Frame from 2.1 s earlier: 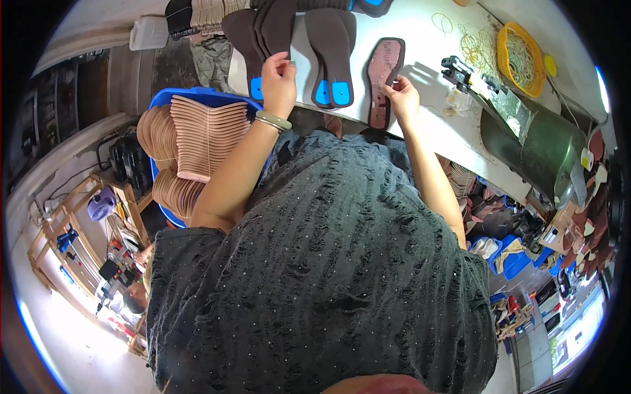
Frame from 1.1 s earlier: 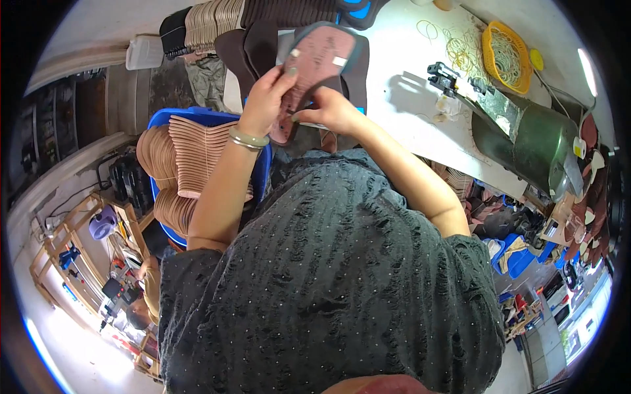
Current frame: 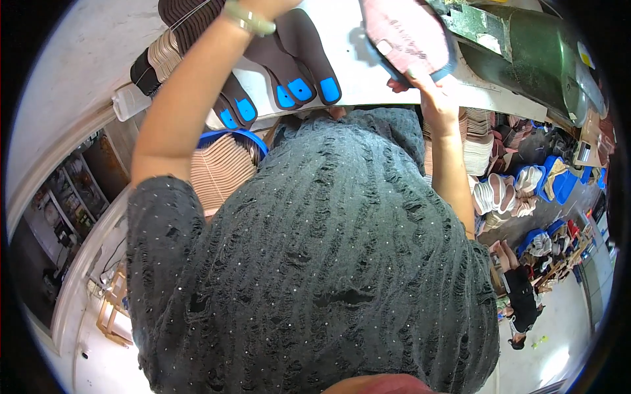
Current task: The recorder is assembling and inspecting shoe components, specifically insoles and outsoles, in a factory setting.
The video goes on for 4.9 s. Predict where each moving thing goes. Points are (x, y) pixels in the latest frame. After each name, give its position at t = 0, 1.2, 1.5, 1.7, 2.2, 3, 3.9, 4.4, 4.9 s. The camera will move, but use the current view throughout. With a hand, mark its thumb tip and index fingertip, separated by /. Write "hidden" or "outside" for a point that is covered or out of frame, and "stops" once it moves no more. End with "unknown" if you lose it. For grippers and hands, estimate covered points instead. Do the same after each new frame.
brown insole with pink underside and blue heel patch: (314, 57) (315, 58) (320, 67) (317, 70) (317, 79) (328, 71) (326, 76) (329, 82) (330, 87)
brown insole with pink underside and blue heel patch: (399, 30) (247, 82) stops
left hand: outside (321, 68)/(320, 73) (315, 67)/(328, 60) (308, 65)/(333, 63) (314, 67)/(347, 73) (315, 67)/(331, 70) (311, 64)/(334, 68) (324, 71)/(333, 69) (326, 73)/(340, 77)
right hand: (409, 78)/(396, 62) (338, 80)/(334, 81) (351, 82)/(336, 86) (339, 88)/(328, 83) (335, 87)/(328, 81) (340, 89)/(334, 89) (336, 93)/(336, 97) (352, 100)/(351, 101) (356, 97)/(352, 98)

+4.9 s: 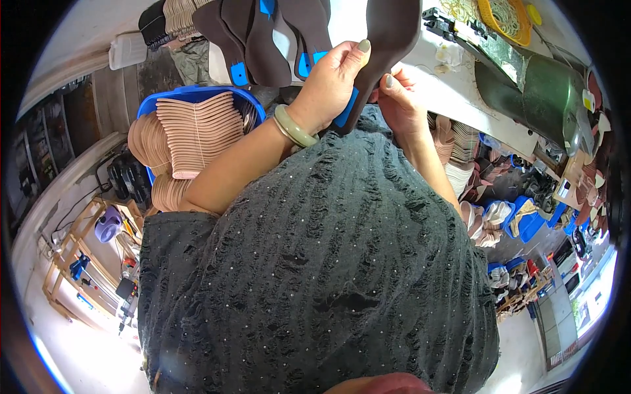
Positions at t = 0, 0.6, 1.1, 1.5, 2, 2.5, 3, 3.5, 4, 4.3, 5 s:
brown insole with pink underside and blue heel patch: (380, 54) (380, 52) (380, 73) (384, 69) (360, 36) (313, 7) stops
brown insole with pink underside and blue heel patch: (263, 43) (263, 43) (263, 43) (263, 43) (264, 46) (265, 31) outside (410, 17) (427, 20) (441, 26) (411, 63)
left hand: (365, 47)/(373, 58) (367, 66)/(378, 82) (365, 74)/(378, 91) (362, 76)/(384, 93) (264, 29)/(249, 21) (246, 17)/(249, 11) outside outside outside (471, 31)/(475, 13) (440, 50)/(425, 70)
right hand: (389, 79)/(382, 80) (363, 75)/(374, 84) (393, 59)/(355, 55) (398, 46)/(357, 31) (342, 28)/(343, 37) (314, 42)/(323, 26) (405, 51)/(421, 30) (445, 43)/(452, 27) (418, 76)/(411, 72) (430, 65)/(417, 65) (470, 92)/(457, 88)

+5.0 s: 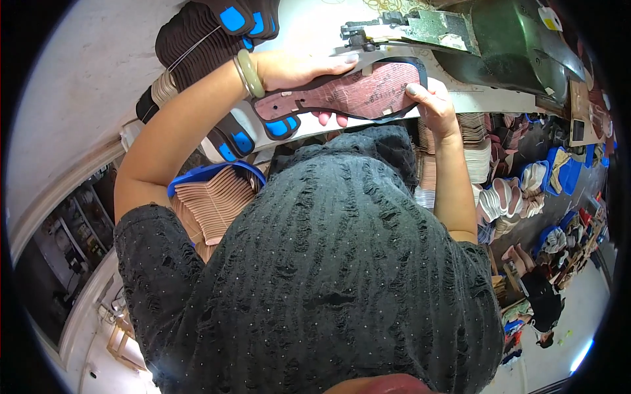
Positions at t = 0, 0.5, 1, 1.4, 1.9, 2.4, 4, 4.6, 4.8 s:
brown insole with pink underside and blue heel patch: (340, 96) (344, 66) (358, 41) (356, 35) (336, 22) (325, 32) (362, 64) (378, 41) (361, 53)
left hand: (352, 74)/(358, 94) (361, 49)/(367, 37) (377, 43)/(383, 18) (373, 39)/(377, 17) (352, 23)/(368, 19) (354, 25)/(371, 17) (368, 36)/(346, 18) (357, 10)/(330, 4) (347, 19)/(350, 9)
right hand: (412, 88)/(400, 90) (384, 100)/(377, 99) (377, 79)/(366, 80) (373, 73)/(361, 74) (361, 47)/(350, 55) (372, 39)/(363, 43) (388, 59)/(380, 62) (397, 58)/(391, 54) (375, 67)/(368, 65)

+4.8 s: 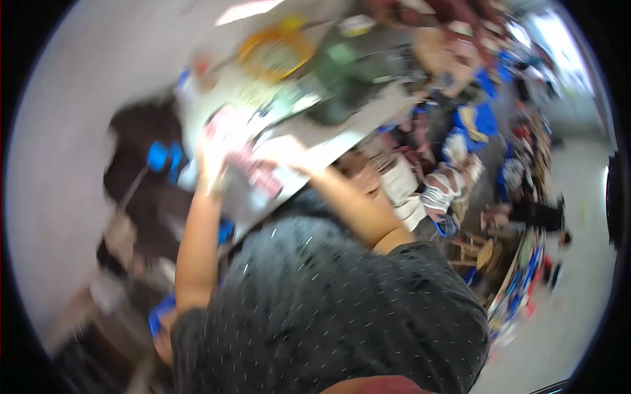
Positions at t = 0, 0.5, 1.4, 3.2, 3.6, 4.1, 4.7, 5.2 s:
brown insole with pink underside and blue heel patch: (245, 153) (246, 171) (227, 184) (225, 184) (217, 189) (235, 181) (202, 202) (208, 194)
left hand: (227, 131)/(226, 122) (223, 149)/(221, 142) (197, 160)/(195, 138) (180, 155)/(194, 147) (170, 163)/(179, 155) (146, 218)/(157, 204) (187, 245)/(178, 246) (204, 228)/(191, 227)
right hand: (262, 158)/(258, 159) (248, 166)/(256, 166) (252, 225)/(240, 183) (245, 217)/(228, 180) (247, 224)/(226, 192) (261, 211)/(250, 188) (229, 224)/(217, 199) (225, 215)/(216, 188)

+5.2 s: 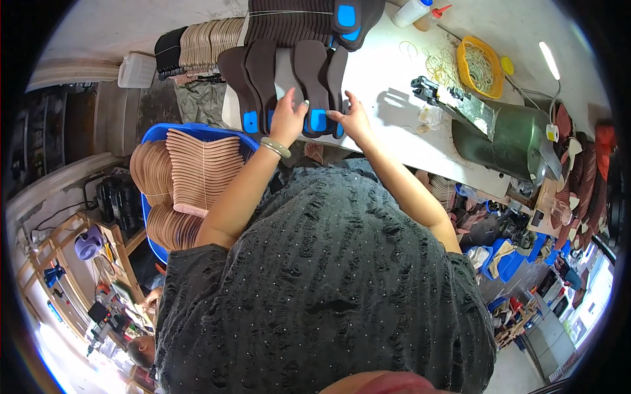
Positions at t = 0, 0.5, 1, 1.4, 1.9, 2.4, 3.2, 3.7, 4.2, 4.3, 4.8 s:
brown insole with pink underside and blue heel patch: (337, 87) (311, 84) hidden hidden hidden hidden hidden hidden hidden hidden hidden
brown insole with pink underside and blue heel patch: (262, 81) (264, 80) (266, 84) (264, 80) (391, 107) (482, 118) (452, 104) (443, 102) (436, 103) (439, 100) (437, 96)
left hand: (305, 104)/(294, 91) (268, 99)/(254, 91) (265, 95)/(253, 88) (255, 81)/(245, 70) (314, 76)/(320, 64) (378, 42)/(378, 19) (439, 101)/(444, 102) (433, 108)/(438, 107) (425, 102)/(431, 105) (426, 100)/(431, 106) (432, 101)/(438, 79)
right hand: (330, 115)/(347, 90) (314, 118)/(326, 90) (340, 119)/(347, 104) (352, 121)/(357, 110) (408, 100)/(379, 81) (445, 135)/(444, 111) (437, 148)/(425, 149) (442, 114)/(447, 104) (438, 136)/(428, 124) (427, 141)/(414, 134) (422, 125)/(410, 119)

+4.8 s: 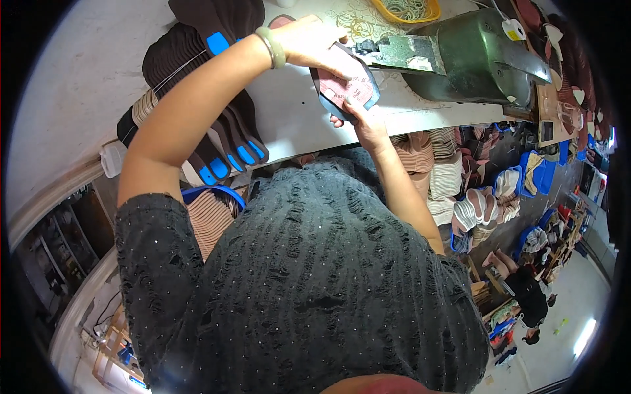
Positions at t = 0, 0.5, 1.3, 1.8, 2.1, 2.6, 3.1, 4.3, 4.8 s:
brown insole with pink underside and blue heel patch: (330, 69) (338, 71) (336, 63) (324, 53) (318, 61) (311, 72) (314, 85) (329, 81) (282, 111)
left hand: (343, 69)/(341, 39) (351, 71)/(350, 44) (348, 57)/(352, 42) (343, 53)/(351, 48) (336, 54)/(340, 45) (331, 59)/(334, 45) (330, 60)/(324, 40) (321, 43)/(309, 40) (254, 85)/(259, 76)
right hand: (348, 99)/(335, 99) (360, 98)/(349, 107) (355, 84)/(343, 92) (349, 63)/(337, 77) (351, 61)/(342, 74) (347, 72)/(341, 78) (347, 64)/(345, 74) (343, 92)/(339, 85) (295, 106)/(288, 103)

